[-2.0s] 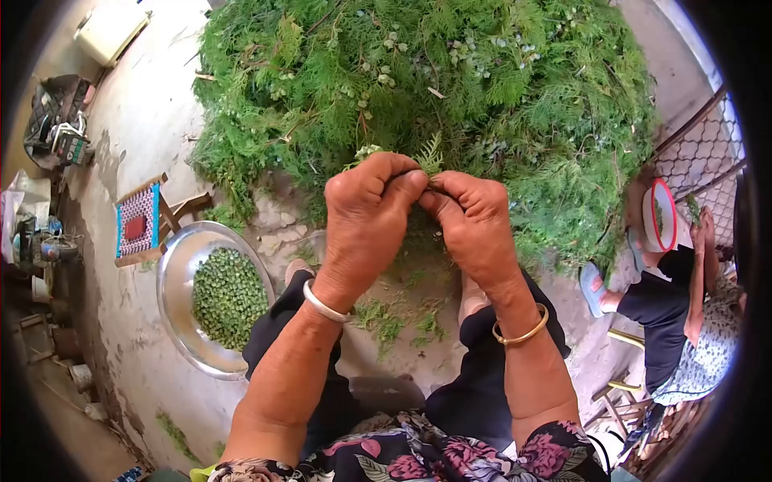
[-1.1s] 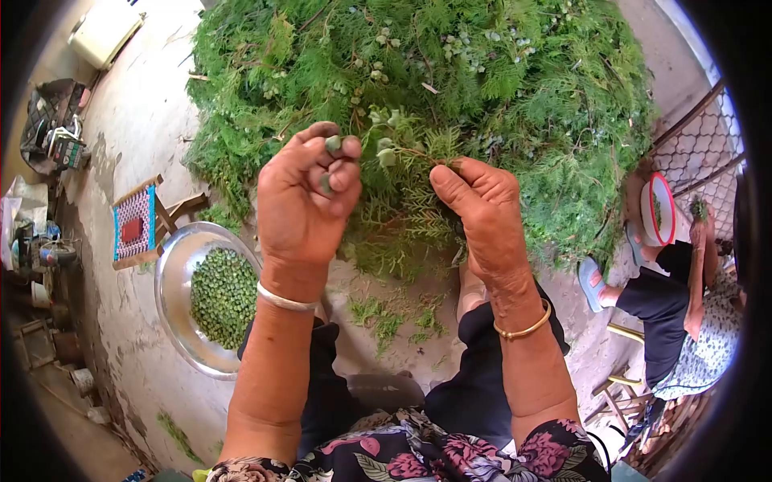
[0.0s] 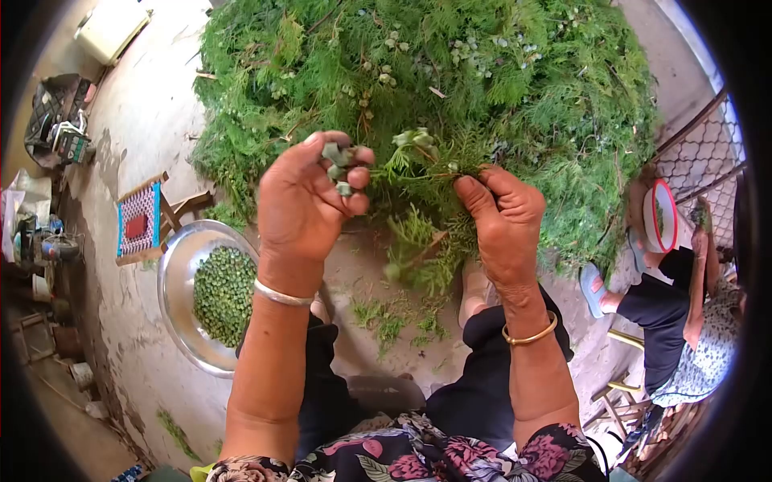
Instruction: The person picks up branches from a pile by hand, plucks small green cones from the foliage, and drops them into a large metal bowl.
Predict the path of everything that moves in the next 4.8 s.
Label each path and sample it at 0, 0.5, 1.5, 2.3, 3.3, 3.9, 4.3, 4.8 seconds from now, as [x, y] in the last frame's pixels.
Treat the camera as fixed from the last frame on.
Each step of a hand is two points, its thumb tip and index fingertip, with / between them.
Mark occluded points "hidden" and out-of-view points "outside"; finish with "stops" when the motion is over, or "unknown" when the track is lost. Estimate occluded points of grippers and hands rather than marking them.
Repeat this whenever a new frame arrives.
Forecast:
small cypress sprig: [432, 193] [433, 215] [421, 213] [430, 178] [496, 211] [478, 197] [480, 198] [550, 194]
handful of small green cones: [339, 166] hidden hidden [372, 191] [333, 189] [342, 204] [402, 228] [225, 213]
left hand: [317, 130]/[345, 132] [399, 174]/[398, 191] [389, 172]/[397, 182] [410, 190]/[404, 179] [328, 141]/[341, 156] [341, 156]/[359, 164] [437, 239]/[424, 235] [227, 196]/[231, 178]
right hand: [459, 181]/[466, 193] [446, 211]/[440, 197] [434, 207]/[435, 197] [433, 193]/[440, 184] [503, 161]/[474, 164] [503, 148]/[512, 191] [510, 151]/[520, 187] [560, 153]/[544, 152]

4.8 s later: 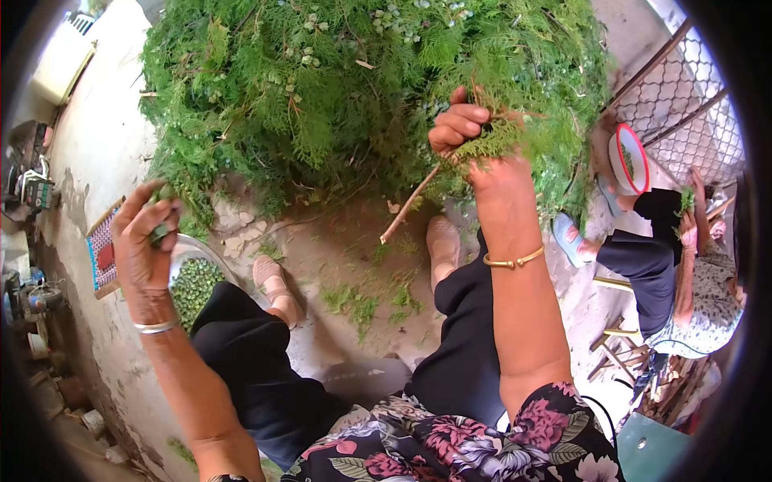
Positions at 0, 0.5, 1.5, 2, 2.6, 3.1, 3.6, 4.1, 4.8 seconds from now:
small cypress sprig: [482, 135] [448, 140] outside hidden hidden hidden hidden hidden hidden
cypress branch with pale green cones: [296, 63] [296, 63] [296, 63] [296, 63] [307, 45] [306, 78] [348, 229] [341, 187] [341, 187]
leafy cypress frond: hidden hidden hidden hidden hidden hidden [288, 63] [288, 63] [377, 138]
left hand: [160, 198]/[164, 181] [169, 303]/[149, 283] outside [169, 357]/[166, 356] [317, 95]/[317, 105] [328, 197]/[316, 166] [361, 320]/[354, 330] [274, 171]/[247, 157] [350, 201]/[344, 204]
right hand: [486, 91]/[466, 92] [469, 121]/[457, 120] [439, 138]/[427, 147] [411, 153]/[400, 168] [440, 123]/[427, 135] [451, 120]/[435, 131] [429, 115]/[420, 128] unknown

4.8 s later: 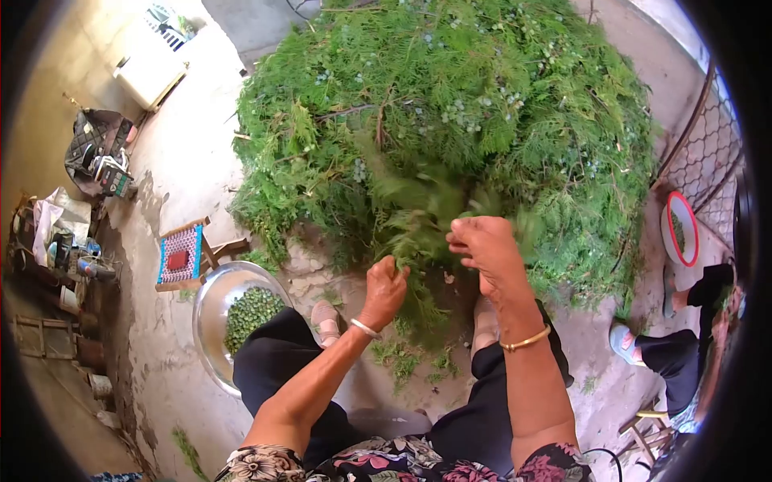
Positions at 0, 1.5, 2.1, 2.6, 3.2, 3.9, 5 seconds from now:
long cypress branch with blue-green cones: hidden [466, 284] [472, 267] [410, 162] [381, 171] [365, 184] [396, 197]
left hand: [404, 265]/[399, 266] [464, 310]/[448, 299] [445, 298]/[448, 291] [304, 195]/[301, 201] [286, 193]/[291, 178] [385, 213]/[375, 205] [345, 201]/[359, 195]
right hand: [456, 222]/[453, 231] [443, 281]/[458, 279] [453, 265]/[462, 266] [437, 225]/[453, 215] [419, 201]/[432, 191] [398, 204]/[396, 223] [418, 205]/[421, 215]

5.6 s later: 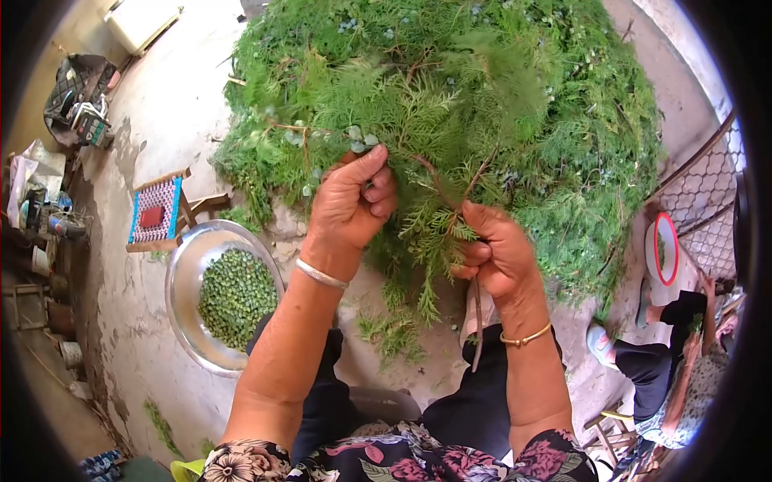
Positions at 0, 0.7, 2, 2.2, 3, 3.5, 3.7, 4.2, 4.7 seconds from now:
long cypress branch with blue-green cones: [437, 183] [442, 194] [477, 159] [482, 159] [451, 172] [451, 165] [456, 165] [465, 164] [458, 156]
handful of small green cones: hidden hidden [293, 148] [358, 177] [397, 186] [421, 192] [425, 198] hidden hidden
left hand: [375, 144]/[372, 161] [427, 183]/[423, 190] [289, 129]/[296, 138] [350, 152]/[357, 156] [427, 162]/[421, 178] [416, 169]/[422, 169] [433, 176]/[437, 175] [422, 163]/[432, 160] [446, 173]/[440, 179]
right hand: [469, 197]/[473, 217] [441, 206]/[454, 208] [505, 180]/[511, 182] [512, 180]/[518, 184] [466, 197]/[472, 196] [470, 190]/[480, 204] [469, 192]/[479, 206] [473, 188]/[480, 208] [475, 186]/[478, 208]

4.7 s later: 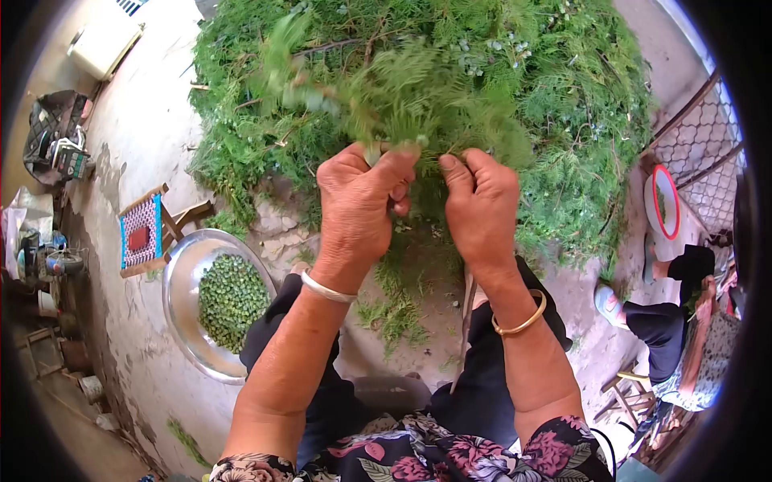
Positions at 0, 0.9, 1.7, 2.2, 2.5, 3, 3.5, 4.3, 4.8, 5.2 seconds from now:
long cypress branch with blue-green cones: [420, 127] [398, 159] [398, 158] [399, 149] [436, 143] [424, 172] [403, 167] [389, 147] [430, 124] [460, 108]
left hand: [406, 149]/[401, 157] [376, 152]/[378, 156] [396, 174]/[400, 170] [402, 172]/[403, 179] [375, 155]/[377, 159] [369, 164]/[363, 177] [371, 160]/[371, 174] [376, 162]/[378, 162] [260, 159]/[272, 149] [189, 303]/[171, 292]
right hand: [446, 158]/[453, 183] [429, 166]/[439, 197] [421, 168]/[431, 199] [418, 172]/[429, 206] [449, 154]/[449, 182] [456, 181]/[473, 213] [433, 179]/[450, 212] [432, 167]/[451, 199] [450, 139]/[447, 165] [478, 132]/[470, 163]

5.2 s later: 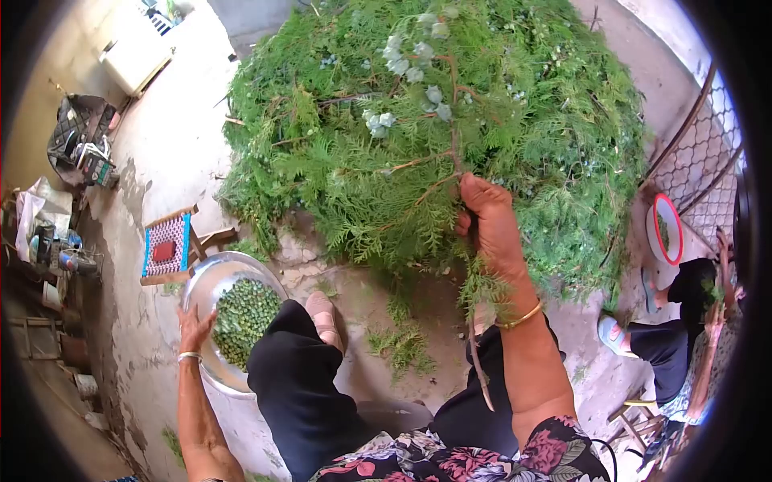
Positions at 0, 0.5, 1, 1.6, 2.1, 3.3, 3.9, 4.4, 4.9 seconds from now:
long cypress branch with blue-green cones: [454, 154] [423, 169] [368, 198] [393, 190] [467, 154] [502, 153] [517, 155] [489, 160] [403, 199]
left hand: [211, 314]/[194, 301] [275, 239]/[265, 215] [353, 193]/[342, 218] [391, 203]/[391, 207] [377, 205]/[367, 179] [404, 229]/[388, 182] [401, 228]/[389, 202] [396, 220]/[386, 201] [408, 212]/[380, 177]
right hand: [467, 172]/[461, 195] [437, 181]/[436, 212] [391, 205]/[397, 207] [401, 203]/[404, 189] [475, 147]/[473, 147] [517, 146]/[516, 146] [531, 148]/[536, 149] [500, 155]/[505, 150] [412, 209]/[404, 180]

